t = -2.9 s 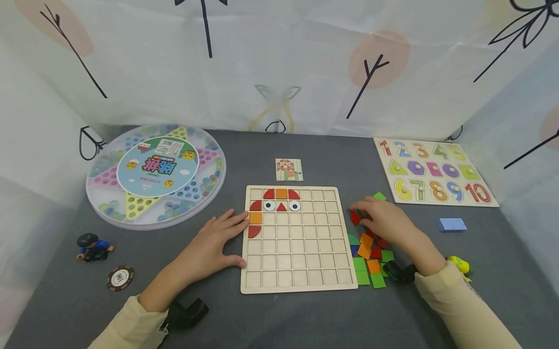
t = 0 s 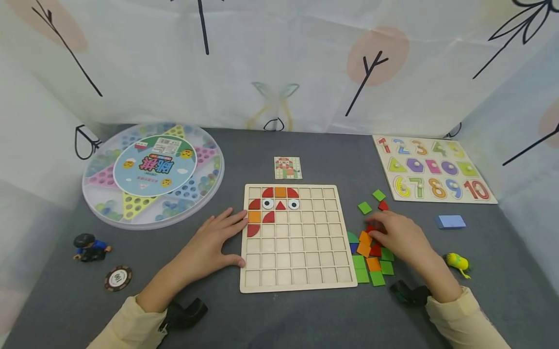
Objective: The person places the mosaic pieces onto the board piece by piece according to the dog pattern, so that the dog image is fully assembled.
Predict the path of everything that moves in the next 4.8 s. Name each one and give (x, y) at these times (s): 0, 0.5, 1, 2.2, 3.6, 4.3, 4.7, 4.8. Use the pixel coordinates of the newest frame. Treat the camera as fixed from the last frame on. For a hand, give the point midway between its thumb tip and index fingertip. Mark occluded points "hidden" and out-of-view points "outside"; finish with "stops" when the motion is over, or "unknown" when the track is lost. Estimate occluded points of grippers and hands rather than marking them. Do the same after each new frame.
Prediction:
red quarter-circle tile: (370, 229) (371, 226) (370, 226) (268, 229) stops
right hand: (363, 230) (364, 232) (363, 226) (265, 231) (380, 206) (377, 206) stops

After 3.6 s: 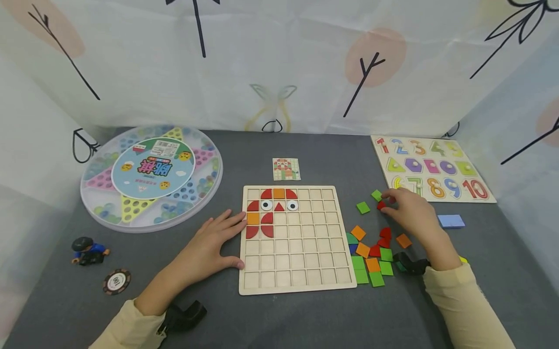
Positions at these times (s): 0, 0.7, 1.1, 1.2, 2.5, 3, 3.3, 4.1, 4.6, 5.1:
red quarter-circle tile: (381, 207) (381, 206) (380, 207) (380, 207) (297, 216) (292, 216) stops
right hand: (378, 206) (376, 206) (374, 208) (373, 209) (291, 218) (285, 219) (327, 216) (379, 243) (370, 244) (369, 246)

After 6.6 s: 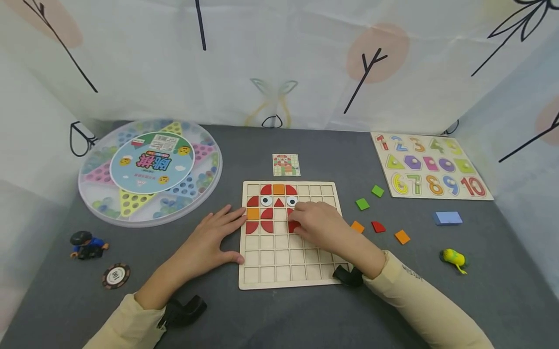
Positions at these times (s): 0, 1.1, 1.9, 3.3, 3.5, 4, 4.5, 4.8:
orange square tile: (357, 227) (357, 227) (288, 225) (280, 227) stops
green square tile: (362, 204) (362, 204) (362, 204) (361, 204) (361, 204) (289, 239) (281, 243) (281, 241)
right hand: (288, 228) (351, 228) (286, 227) (355, 206) (354, 206) (286, 242) (274, 247) (319, 206)

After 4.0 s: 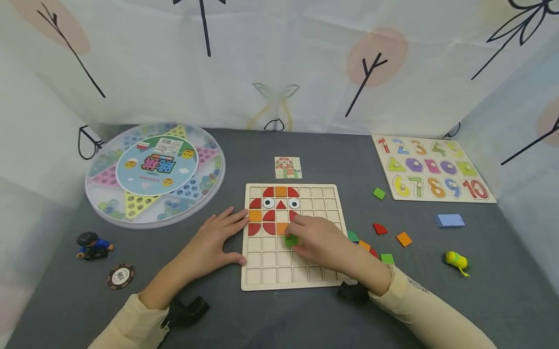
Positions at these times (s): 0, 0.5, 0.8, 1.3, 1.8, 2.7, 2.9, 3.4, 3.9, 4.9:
green square tile: (379, 193) (379, 193) (379, 193) (377, 192) (314, 227) (285, 258) stops
green square tile: (359, 261) (359, 261) (359, 261) (359, 261) (359, 261) (359, 261) (359, 261) (359, 261) (359, 258) (286, 274)
right hand: (288, 244) (276, 248) (320, 208) (370, 192) (308, 229) (286, 255) (324, 237) (357, 261) (355, 262) (282, 278)

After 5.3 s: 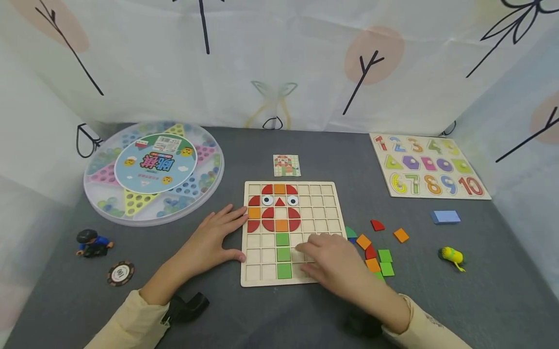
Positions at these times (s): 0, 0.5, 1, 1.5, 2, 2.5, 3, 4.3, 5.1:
orange square tile: hidden (364, 241) (340, 236) (298, 239) stops
orange square tile: (373, 265) (373, 265) (373, 265) (373, 265) (373, 265) (373, 265) (371, 262) (297, 253) (298, 253)
right hand: (297, 259) (357, 243) (334, 241) (291, 242) (318, 237) (372, 252) (368, 271) (297, 256) (393, 235)

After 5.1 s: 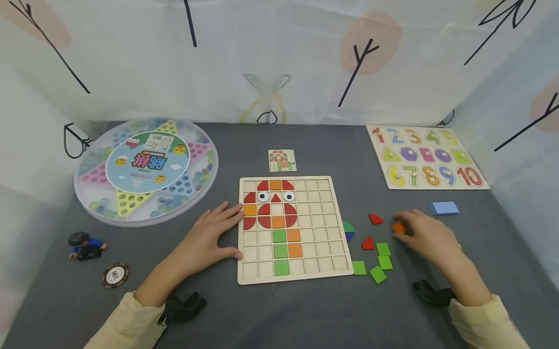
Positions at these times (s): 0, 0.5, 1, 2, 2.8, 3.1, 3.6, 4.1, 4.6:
orange square tile: (398, 228) (398, 227) (398, 227) (319, 227) (307, 234) stops
right hand: (391, 229) (392, 228) (395, 231) (315, 230) (302, 235) (334, 217) (402, 224) (397, 236) (350, 236)

